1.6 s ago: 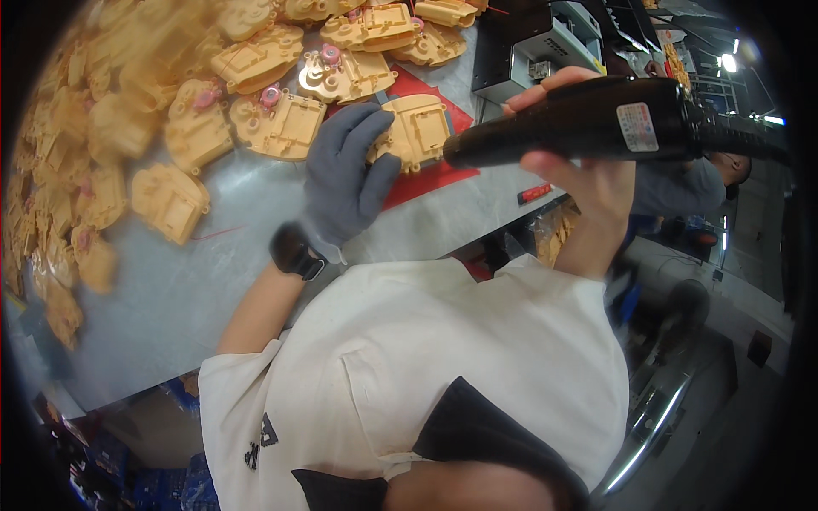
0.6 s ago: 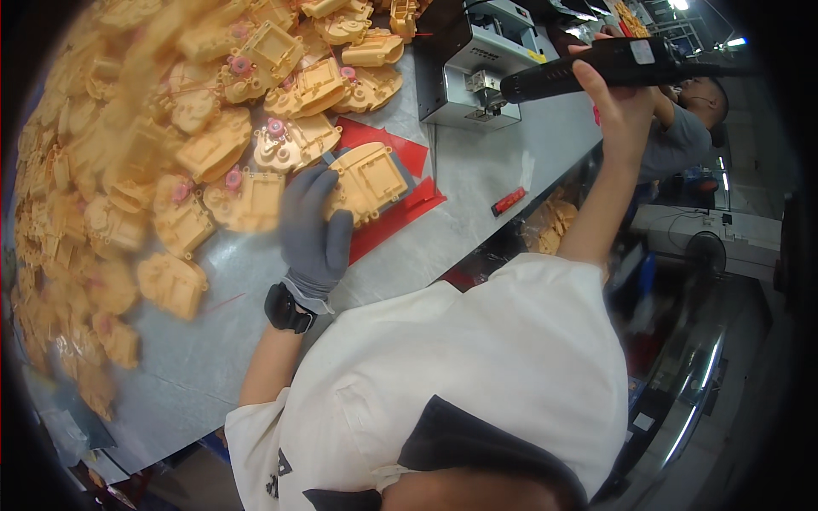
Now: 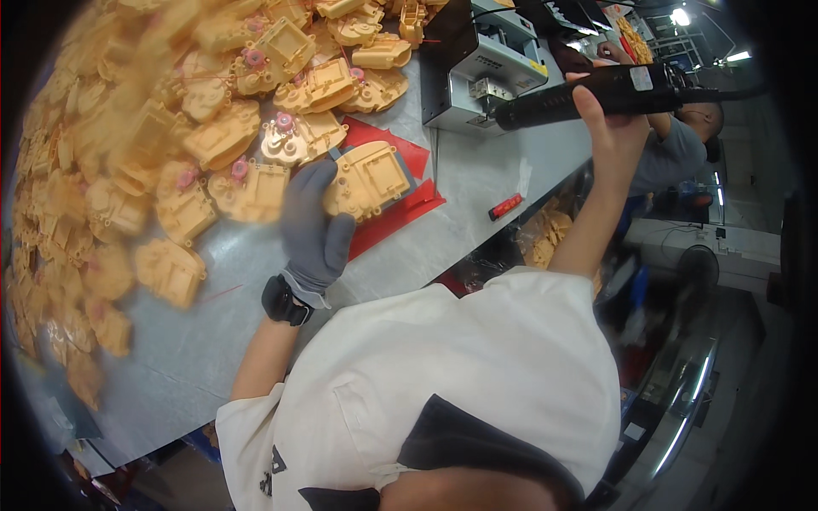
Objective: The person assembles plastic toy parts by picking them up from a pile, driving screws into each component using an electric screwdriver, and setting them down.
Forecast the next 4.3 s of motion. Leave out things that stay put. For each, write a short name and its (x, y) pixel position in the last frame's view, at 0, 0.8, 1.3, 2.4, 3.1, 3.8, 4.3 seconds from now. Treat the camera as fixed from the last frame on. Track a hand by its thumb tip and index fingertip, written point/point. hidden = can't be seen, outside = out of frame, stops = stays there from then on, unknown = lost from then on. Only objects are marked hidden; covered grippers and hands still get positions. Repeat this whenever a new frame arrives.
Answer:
black electric screwdriver: (591, 96) (560, 135) (478, 183) (459, 180) (445, 163) (451, 183) (507, 191)
left hand: (349, 213)/(330, 168) (358, 228)/(323, 163) (324, 228)/(294, 153) (345, 211)/(307, 156) (344, 206)/(308, 156) (331, 197)/(307, 154) (498, 219)/(480, 71)
right hand: (572, 89)/(594, 65) (530, 148)/(548, 92) (426, 247)/(442, 108) (416, 232)/(428, 127) (397, 214)/(401, 121) (421, 189)/(436, 99) (410, 148)/(396, 98)

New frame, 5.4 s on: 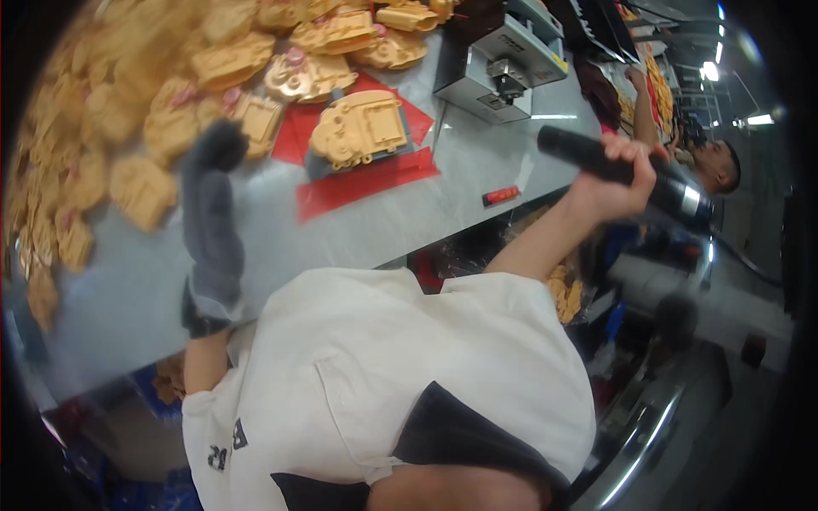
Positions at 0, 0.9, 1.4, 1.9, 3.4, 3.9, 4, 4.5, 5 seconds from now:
black electric screwdriver: (624, 172) (613, 108) (580, 84) (484, 34) (550, 121) (532, 137) (519, 178) (409, 241) (467, 252)
yellow plastic toy housing: (359, 128) (359, 128) (359, 128) (359, 128) (373, 128) (130, 252) (96, 361) hidden hidden
left hand: (211, 179)/(220, 130) (322, 150)/(309, 119) (311, 154)/(304, 122) (322, 144)/(312, 110) (363, 145)/(344, 98) (132, 267)/(96, 271) (103, 303)/(73, 310) (114, 226)/(94, 188) (137, 240)/(127, 194)
right hand: (642, 158)/(653, 142) (610, 78)/(632, 71) (561, 63)/(574, 54) (439, 27)/outside (543, 104)/(569, 80) (560, 158)/(581, 96) (632, 279)/(649, 179) (454, 418)/(509, 275) (581, 347)/(612, 267)

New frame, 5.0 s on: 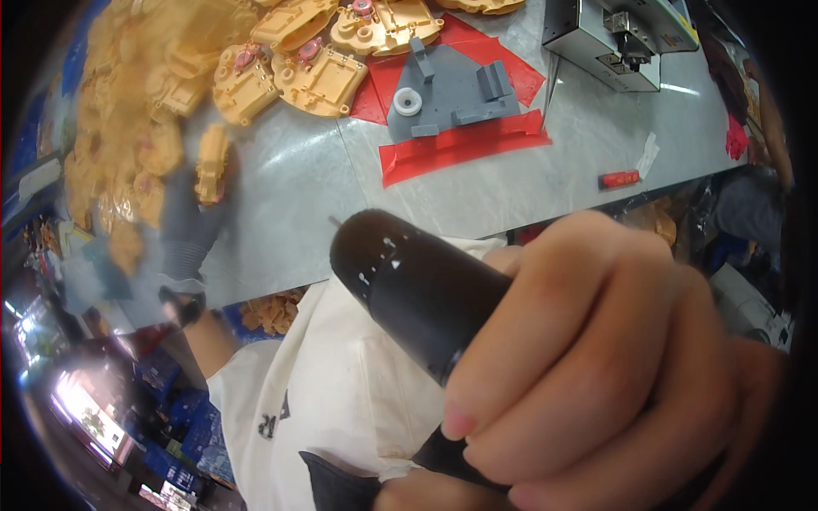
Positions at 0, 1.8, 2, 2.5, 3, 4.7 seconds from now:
black electric screwdriver: (530, 351) (639, 305) (643, 309) (635, 327) (761, 215) (650, 83)
yellow plastic toy housing: (212, 164) (458, 86) (464, 82) (456, 83) stops
left hand: (215, 204)/(202, 163) (432, 123)/(456, 49) (434, 118)/(465, 45) (471, 138)/(492, 41) (415, 146)/(409, 92) (449, 137)/(427, 65)
right hand: outside/(667, 510) (630, 440)/(638, 426) (608, 440)/(619, 430) (665, 475)/(722, 422) unknown

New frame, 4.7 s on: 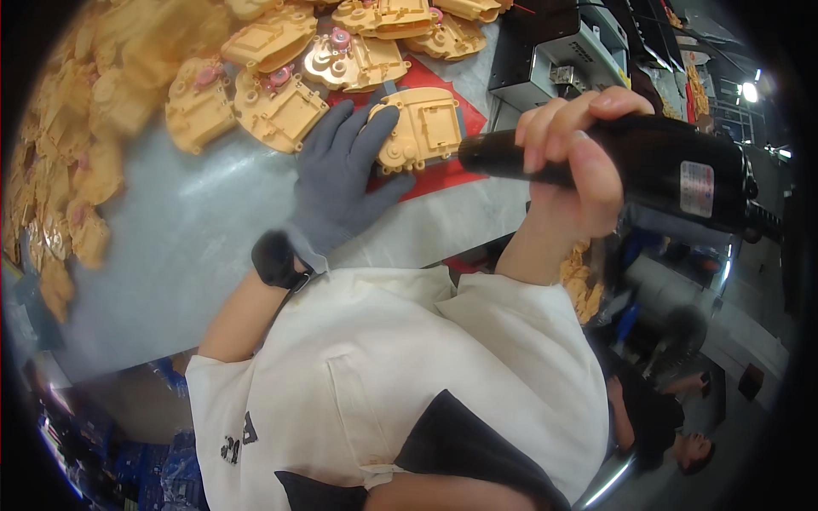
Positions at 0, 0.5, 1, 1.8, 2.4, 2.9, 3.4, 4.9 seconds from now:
black electric screwdriver: (607, 160) (597, 153) (683, 196) (634, 225) (555, 164) (603, 184) (660, 106) (523, 12)
left hand: (397, 177)/(388, 109) (396, 175)/(388, 107) (398, 175)/(388, 110) (397, 173)/(376, 97) (395, 176)/(384, 104) (400, 177)/(380, 105) (395, 175)/(376, 108) (403, 120)/(375, 76)
right hand: (570, 141)/(600, 90) (532, 128)/(552, 84) (694, 172)/(711, 152) (633, 216)/(677, 150) (459, 143)/(498, 95) (598, 176)/(619, 129) (647, 76)/(659, 76) (459, 18)/outside

